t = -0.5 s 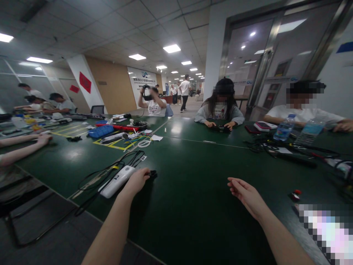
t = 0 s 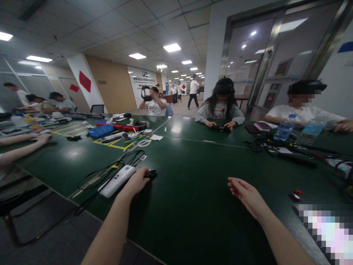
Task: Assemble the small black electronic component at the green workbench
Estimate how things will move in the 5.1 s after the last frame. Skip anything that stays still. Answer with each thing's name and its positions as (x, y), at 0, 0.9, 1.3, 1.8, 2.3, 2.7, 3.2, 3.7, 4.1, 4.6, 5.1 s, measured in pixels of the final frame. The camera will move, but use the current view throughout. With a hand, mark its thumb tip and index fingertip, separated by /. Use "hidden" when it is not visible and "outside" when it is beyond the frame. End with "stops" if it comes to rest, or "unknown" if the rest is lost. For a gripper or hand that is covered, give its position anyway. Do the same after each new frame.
small black electronic component: (152, 174) (153, 173) (152, 173) (152, 173) (151, 173) (157, 173) (206, 182) (220, 188) (220, 191) stops
left hand: (149, 179)/(150, 173) (151, 173)/(150, 175) (150, 173)/(150, 173) (152, 178)/(151, 169) (145, 176)/(149, 167) (151, 175)/(155, 166) (201, 185)/(207, 173) (212, 194)/(219, 183) (213, 194)/(217, 182) (213, 193)/(219, 182) (213, 188)/(217, 182)
right hand: (234, 181)/(229, 179) (234, 180)/(229, 179) (235, 180)/(230, 180) (236, 181)/(229, 179) (234, 181)/(229, 179) (235, 181)/(229, 180) (234, 182)/(228, 180) (229, 194)/(221, 183) (222, 197)/(217, 189) stops

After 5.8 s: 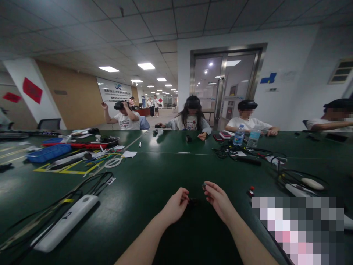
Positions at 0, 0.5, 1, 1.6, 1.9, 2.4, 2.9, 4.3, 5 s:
small black electronic component: (192, 202) (192, 201) (192, 202) (192, 200) (193, 202) (192, 199) (134, 195) (127, 198) (130, 198)
small silver coin battery: (204, 186) (209, 182) (207, 184) (195, 195) (194, 196) (192, 198) hidden hidden hidden
left hand: (186, 201)/(189, 195) (187, 202)/(190, 195) (187, 199)/(191, 195) (188, 193)/(191, 194) (194, 196)/(194, 193) (190, 199)/(190, 201) (132, 192)/(131, 194) (122, 194)/(126, 193) (125, 194)/(127, 194)
right hand: (207, 186)/(204, 183) (211, 183)/(210, 180) (210, 184)/(208, 181) (197, 197)/(195, 192) (196, 198)/(193, 193) (200, 191)/(195, 192) (200, 193)/(196, 192) stops

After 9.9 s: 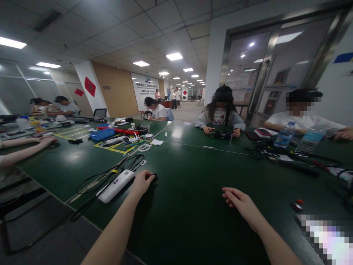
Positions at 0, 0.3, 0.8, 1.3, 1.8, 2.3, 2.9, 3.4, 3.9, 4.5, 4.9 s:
small black electronic component: (152, 177) (151, 177) (175, 177) (221, 199) (220, 200) (221, 201) (220, 196) (218, 199) (219, 199) (219, 196) (222, 197)
small silver coin battery: hidden hidden hidden hidden hidden hidden (225, 189) (235, 184) (227, 187) (220, 193) (222, 195)
left hand: (153, 176)/(151, 177) (148, 181)/(150, 174) (169, 181)/(174, 177) (211, 201)/(220, 198) (213, 204)/(217, 192) (213, 193)/(216, 189) (213, 196)/(216, 189) (213, 197)/(217, 190) (212, 191)/(214, 190) (220, 196)/(222, 195) (220, 197)/(222, 198)
right hand: (228, 193)/(223, 190) (229, 193)/(223, 190) (228, 192)/(222, 190) (228, 192)/(223, 189) (222, 205)/(218, 198) (221, 205)/(218, 200) (226, 193)/(224, 187) (237, 187)/(234, 182) (230, 190)/(227, 184) (222, 197)/(221, 192) (228, 191)/(223, 189)

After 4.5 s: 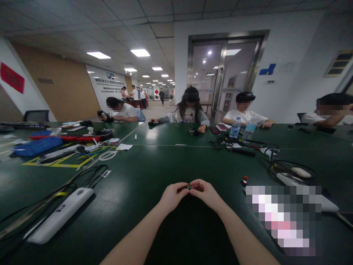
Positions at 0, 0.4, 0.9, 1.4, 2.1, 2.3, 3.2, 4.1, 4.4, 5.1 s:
small black electronic component: (188, 190) (191, 190) (132, 182) (124, 187) (123, 189) (124, 189) (124, 188) (115, 185) (114, 186) (113, 176)
left hand: (189, 190)/(191, 189) (188, 191)/(191, 191) (130, 182)/(131, 181) (119, 186)/(121, 185) (117, 190)/(121, 189) (118, 190)/(122, 189) (123, 187)/(120, 189) (116, 188)/(114, 185) (110, 191)/(114, 183) (111, 183)/(113, 175)
right hand: (190, 191)/(189, 186) (195, 184)/(192, 183) stops

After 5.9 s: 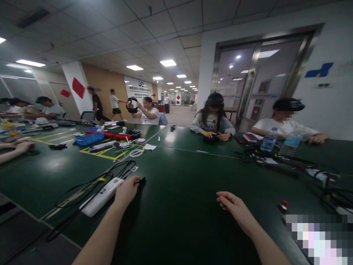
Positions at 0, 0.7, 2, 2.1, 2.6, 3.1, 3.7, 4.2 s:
small black electronic component: (141, 181) (141, 183) (142, 181) (142, 181) (148, 169) (148, 165) (140, 176) (156, 183)
left hand: (137, 183)/(140, 178) (138, 183)/(142, 178) (140, 184)/(142, 180) (139, 186)/(142, 178) (143, 175)/(144, 166) (143, 173)/(144, 165) (137, 179)/(142, 174) (152, 188)/(157, 183)

